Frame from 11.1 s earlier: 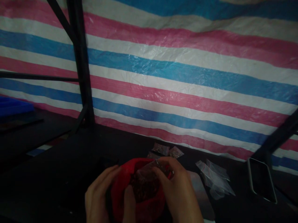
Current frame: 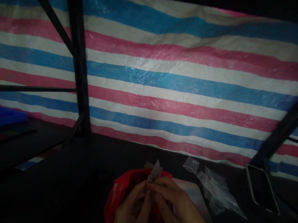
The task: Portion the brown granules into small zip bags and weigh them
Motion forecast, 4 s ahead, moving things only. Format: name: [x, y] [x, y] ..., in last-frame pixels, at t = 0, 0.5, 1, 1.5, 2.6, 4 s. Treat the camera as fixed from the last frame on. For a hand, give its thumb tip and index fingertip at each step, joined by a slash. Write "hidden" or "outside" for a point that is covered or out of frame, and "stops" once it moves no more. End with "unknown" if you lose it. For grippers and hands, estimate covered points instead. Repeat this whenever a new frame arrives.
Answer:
red plastic bag of brown granules: [130, 193] [130, 193] [131, 197] [132, 200] [137, 203] [139, 203]
small clear zip bag: [155, 173] [152, 173] [148, 176] [142, 176] [150, 179] [217, 175]
right hand: [155, 195]/[140, 191] [159, 174]/[159, 162] [153, 178]/[150, 169] [149, 172]/[147, 172] [156, 170]/[155, 173] [222, 177]/[225, 177]

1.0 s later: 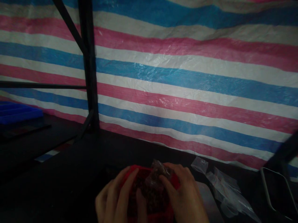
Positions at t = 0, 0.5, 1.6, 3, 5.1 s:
red plastic bag of brown granules: [143, 194] [144, 197] [148, 200] [152, 201] [147, 195]
small clear zip bag: [157, 173] [152, 173] [160, 176] [228, 176] hidden
small clear zip bag: [164, 166] [164, 166] [164, 166] [164, 166] [155, 177]
right hand: [163, 176]/[159, 167] [160, 170]/[157, 170] [167, 169]/[165, 171] [235, 178]/[237, 179] [160, 191]/[156, 196]

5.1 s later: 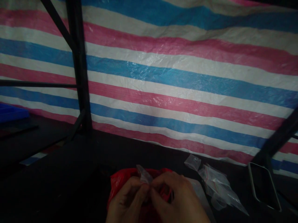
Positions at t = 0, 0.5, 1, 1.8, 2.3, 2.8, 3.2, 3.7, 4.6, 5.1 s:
small clear zip bag: [145, 176] [145, 177] [148, 175] [147, 175] [151, 177] [149, 179] [148, 178] [151, 175] [149, 175] [176, 161]
right hand: [152, 190]/[147, 195] [153, 180]/[152, 186] [155, 163]/[160, 155] [148, 176]/[148, 159] [152, 183]/[153, 154] [149, 192]/[152, 154] [154, 179]/[154, 154] [157, 171]/[157, 153] [154, 173]/[153, 156] [178, 155]/[178, 146]

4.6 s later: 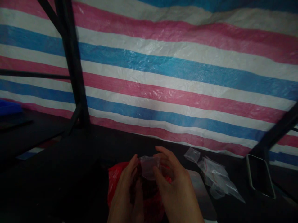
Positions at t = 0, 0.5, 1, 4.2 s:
red plastic bag of brown granules: [139, 189] [139, 189] [141, 194] [136, 195]
small clear zip bag: [149, 167] [176, 154] hidden [171, 160]
left hand: [138, 177]/[136, 158] [127, 173]/[112, 159] [125, 162]/[122, 156] [124, 200]/[136, 191]
right hand: [155, 165]/[153, 149] [178, 148]/[178, 139] [167, 161]/[159, 161] [168, 206]/outside

